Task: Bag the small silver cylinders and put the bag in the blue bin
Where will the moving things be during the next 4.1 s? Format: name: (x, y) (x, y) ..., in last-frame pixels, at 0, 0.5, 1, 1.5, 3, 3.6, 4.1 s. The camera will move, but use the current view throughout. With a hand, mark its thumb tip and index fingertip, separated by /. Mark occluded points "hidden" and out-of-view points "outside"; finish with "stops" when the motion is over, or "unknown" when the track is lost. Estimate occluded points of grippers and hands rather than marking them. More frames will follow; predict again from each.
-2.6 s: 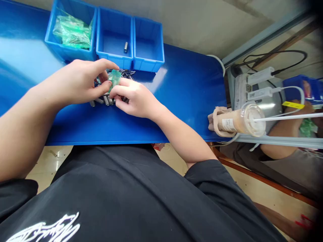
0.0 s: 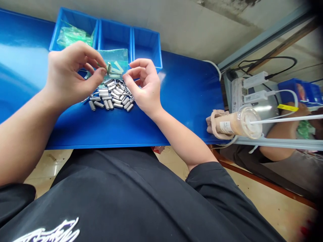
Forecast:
small green zip bag: (113, 63) (119, 78) (114, 76) (57, 2) (78, 41) stops
left hand: (111, 77)/(105, 68) (115, 83)/(113, 70) (113, 78)/(114, 70) (53, 32)/outside (110, 83)/(114, 82) (114, 91)/(114, 90) (113, 82)/(112, 81)
right hand: (123, 72)/(124, 65) (124, 70)/(121, 74) (119, 73)/(118, 72) (120, 89)/(111, 83) (123, 89)/(114, 90) (121, 88)/(114, 90) (117, 83)/(112, 78)

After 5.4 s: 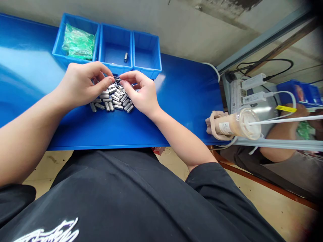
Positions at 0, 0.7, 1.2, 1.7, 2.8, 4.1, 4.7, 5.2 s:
thin dark metal pin: hidden hidden hidden hidden hidden (126, 74) (139, 55) (139, 55)
left hand: (115, 81)/(109, 78) (112, 79)/(109, 84) (115, 80)/(109, 77) (114, 81)/(111, 77) (112, 80)/(109, 79) (113, 80)/(111, 83) (112, 83)/(115, 85) (115, 84)/(117, 86)
right hand: (119, 78)/(118, 78) (118, 81)/(116, 79) (119, 81)/(116, 79) (117, 82)/(115, 80) (118, 82)/(115, 79) (128, 58)/(129, 82) (127, 77)/(125, 77) (128, 89)/(120, 88)

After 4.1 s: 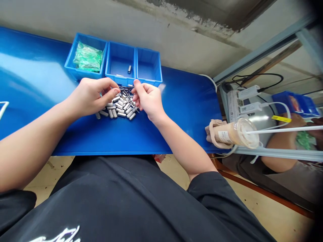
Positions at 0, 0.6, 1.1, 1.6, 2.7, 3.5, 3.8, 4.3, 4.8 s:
thin dark metal pin: (130, 86) (142, 70) (142, 70) (142, 70) hidden hidden hidden hidden hidden
left hand: (118, 90)/(116, 93) (117, 93)/(119, 95) (119, 94)/(121, 95) (118, 95)/(121, 96) (118, 94)/(119, 96) (119, 95)/(120, 93) (99, 66)/(100, 69) (117, 88)/(116, 93) (116, 89)/(115, 88)
right hand: (133, 72)/(132, 92) (131, 87)/(129, 88) (131, 98)/(123, 97) (128, 99)/(122, 99) (129, 102)/(120, 101) (123, 88)/(128, 88) (127, 84)/(129, 81) (126, 89)/(125, 88) (124, 88)/(125, 87)

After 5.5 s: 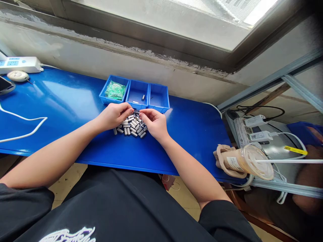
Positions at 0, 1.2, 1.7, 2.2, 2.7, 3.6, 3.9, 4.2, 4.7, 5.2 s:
small green zip bag: (124, 112) (124, 112) (124, 112) (124, 112) (124, 112) (126, 109) (127, 108) (134, 111) (135, 114) (137, 112)
left hand: (133, 110)/(130, 114) (136, 116)/(135, 116) (129, 107)/(130, 108) (118, 102)/(122, 100) (121, 101)/(124, 101) (123, 114)/(125, 112) (125, 110)/(125, 110) (133, 112)/(132, 112) (131, 109)/(130, 108) (132, 109)/(130, 111)
right hand: (138, 113)/(138, 112) (137, 115)/(138, 117) (150, 99)/(149, 109) (150, 103)/(148, 104) (146, 111)/(142, 111) (140, 116)/(136, 116) (139, 116)/(136, 116) (135, 117)/(134, 114) (140, 114)/(138, 114) (143, 111)/(141, 111)

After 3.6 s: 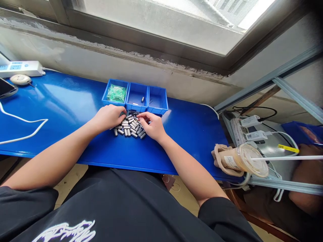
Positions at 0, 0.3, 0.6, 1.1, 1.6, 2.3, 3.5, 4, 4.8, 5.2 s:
small green zip bag: (126, 111) (127, 110) (134, 113) (135, 116) (137, 114) (136, 109) (137, 111) (137, 114) (137, 113) (137, 106)
left hand: (123, 115)/(124, 114) (125, 111)/(125, 112) (133, 113)/(131, 113) (131, 111)/(130, 110) (131, 111)/(130, 112) (131, 110)/(130, 112) (131, 112)/(131, 112) (132, 114)/(127, 110) (133, 113)/(132, 113) (132, 112)/(132, 111)
right hand: (139, 118)/(135, 118) (139, 118)/(135, 118) (135, 118)/(134, 116) (140, 116)/(137, 116) (142, 112)/(140, 113) (141, 114)/(139, 114) (143, 111)/(140, 111) (141, 114)/(145, 114) (139, 113)/(140, 113) (140, 114)/(140, 113)

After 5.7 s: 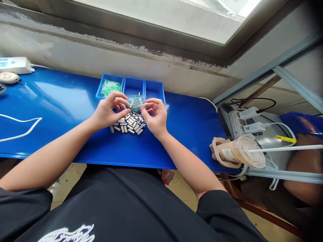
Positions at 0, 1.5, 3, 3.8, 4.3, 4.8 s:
small green zip bag: (136, 102) (96, 78) (100, 79) (114, 82) stops
left hand: (130, 111)/(127, 99) (92, 81)/(90, 81) (92, 80)/(91, 79) (103, 95)/(106, 81) (109, 91)/(113, 76) (107, 95)/(108, 74)
right hand: (140, 107)/(145, 102) (137, 110)/(136, 108) stops

